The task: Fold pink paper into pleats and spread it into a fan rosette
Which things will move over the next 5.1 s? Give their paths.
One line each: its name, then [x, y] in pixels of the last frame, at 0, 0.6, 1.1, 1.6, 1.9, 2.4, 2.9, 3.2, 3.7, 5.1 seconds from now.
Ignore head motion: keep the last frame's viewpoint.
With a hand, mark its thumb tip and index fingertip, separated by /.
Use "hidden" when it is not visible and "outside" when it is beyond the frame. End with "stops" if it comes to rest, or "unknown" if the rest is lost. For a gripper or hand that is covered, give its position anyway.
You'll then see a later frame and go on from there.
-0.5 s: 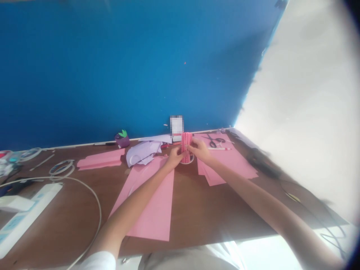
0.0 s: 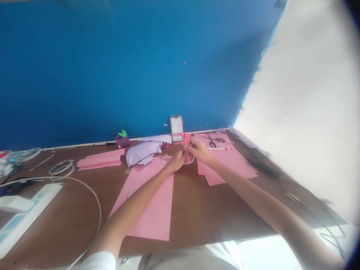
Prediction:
pleated pink paper: [188, 147] [187, 144] [188, 146] [186, 151] [184, 149] [180, 150] [187, 154] [186, 153] [186, 153] [186, 159]
pleated pink paper: [184, 146] [185, 144] [186, 146] [183, 151] [182, 149] [178, 150] [184, 154] [183, 153] [183, 153] [183, 159]
left hand: [190, 151]/[193, 151] [187, 150]/[189, 154] [190, 152]/[188, 155] [183, 146]/[187, 153] [179, 144]/[185, 149] [175, 142]/[181, 146] [184, 145]/[188, 149] [184, 145]/[189, 150] [183, 145]/[187, 146] [184, 144]/[187, 150]
right hand: [185, 146]/[186, 147] [189, 139]/[189, 147] [190, 143]/[188, 141] [187, 142]/[187, 141] [187, 144]/[189, 142] [186, 145]/[190, 146] [187, 142]/[188, 137] [186, 142]/[188, 138] [186, 143]/[188, 142] [186, 142]/[187, 142]

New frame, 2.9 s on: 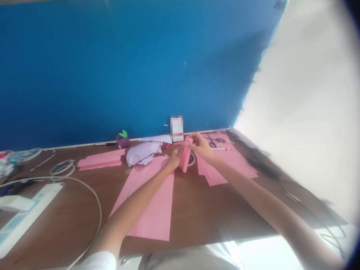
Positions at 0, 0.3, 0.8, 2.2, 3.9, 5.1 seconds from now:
pleated pink paper: [187, 154] [186, 154] [186, 153] [186, 159] [194, 157] [190, 157]
pleated pink paper: [184, 154] [184, 154] [183, 153] [183, 159] [176, 153] [188, 158]
left hand: [184, 146]/[189, 150] [184, 146]/[189, 150] [183, 145]/[187, 147] [184, 144]/[187, 150] [175, 136]/[177, 144] [186, 142]/[191, 152]
right hand: [187, 142]/[189, 137] [187, 142]/[188, 138] [187, 143]/[188, 143] [186, 142]/[187, 142] [194, 136]/[195, 137] [188, 141]/[190, 142]

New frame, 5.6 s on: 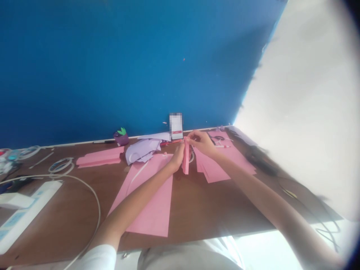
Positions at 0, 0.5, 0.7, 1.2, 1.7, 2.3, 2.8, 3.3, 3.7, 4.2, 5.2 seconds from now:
pleated pink paper: [187, 155] [186, 157] [186, 156] [186, 155] [184, 158] [185, 157] [186, 155] [185, 156] [188, 151] [190, 144] [189, 136]
pleated pink paper: [184, 156] [183, 157] [184, 157] [184, 156] [183, 158] [184, 157] [184, 155] [183, 156] [186, 151] [189, 146] [188, 139]
left hand: [184, 140]/[189, 151] [184, 140]/[189, 153] [184, 140]/[190, 152] [188, 142]/[192, 149] [190, 142]/[192, 150] [191, 144]/[192, 150] [198, 154]/[194, 151] [198, 151]/[194, 151] [193, 144]/[193, 147] [188, 155]/[185, 146] [186, 143]/[184, 137]
right hand: [187, 138]/[188, 141] [187, 140]/[189, 141] [189, 139]/[191, 141] [190, 138]/[192, 140] [190, 141]/[190, 142] [192, 142]/[192, 143] [191, 143]/[195, 143] [189, 143]/[190, 145] [195, 137]/[198, 139] [200, 134]/[201, 135] [202, 133]/[203, 134]

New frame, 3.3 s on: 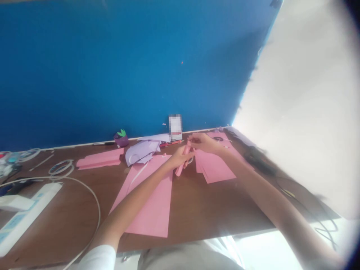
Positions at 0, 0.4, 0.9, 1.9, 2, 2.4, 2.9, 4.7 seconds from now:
pleated pink paper: [184, 157] [187, 152] [190, 145] [188, 137] [187, 136] [188, 135] [187, 136] [187, 144]
pleated pink paper: [182, 157] [186, 152] [188, 147] [187, 140] [186, 139] [186, 140] [186, 140] [185, 145]
left hand: [197, 152]/[193, 152] [192, 145]/[192, 148] [187, 155]/[184, 147] [185, 144]/[183, 138] [184, 141]/[182, 137] [181, 140]/[181, 139] [180, 140]/[178, 141] unknown
right hand: [188, 144]/[189, 146] [194, 138]/[197, 140] [199, 135]/[200, 136] [201, 134]/[202, 135] [200, 135]/[202, 135] [201, 134]/[202, 134] [200, 133]/[202, 134] [192, 136]/[194, 137]

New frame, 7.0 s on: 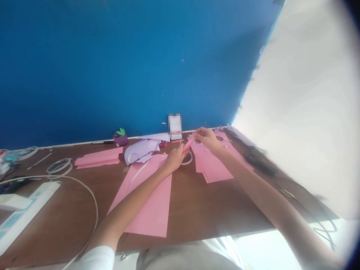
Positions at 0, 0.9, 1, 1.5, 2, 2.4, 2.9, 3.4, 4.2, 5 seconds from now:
left hand: [188, 150]/[186, 150] [189, 150]/[185, 153] [188, 149]/[186, 154] [192, 147]/[187, 157] [193, 149]/[194, 151] [191, 149]/[192, 150] [192, 151]/[192, 152] [188, 147]/[191, 151] [189, 147]/[187, 155] [190, 148]/[190, 156]
right hand: [194, 135]/[195, 135] [193, 134]/[195, 136] [192, 133]/[194, 135] [191, 143]/[188, 144] [189, 142]/[190, 145] [188, 143]/[189, 144] [189, 145]/[189, 146] [187, 145]/[188, 147] [190, 142]/[192, 149] [190, 143]/[187, 147]

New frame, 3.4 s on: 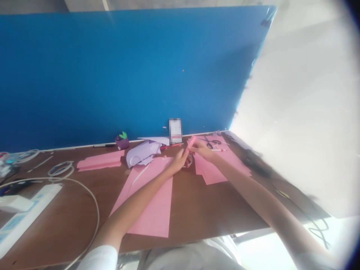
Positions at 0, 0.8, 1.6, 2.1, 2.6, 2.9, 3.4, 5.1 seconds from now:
right hand: [188, 148]/[189, 150] [190, 145]/[192, 152] [190, 146]/[188, 149] [191, 146]/[191, 143] [194, 141]/[193, 139] [192, 147]/[190, 139] [192, 146]/[193, 134] [186, 145]/[187, 148]

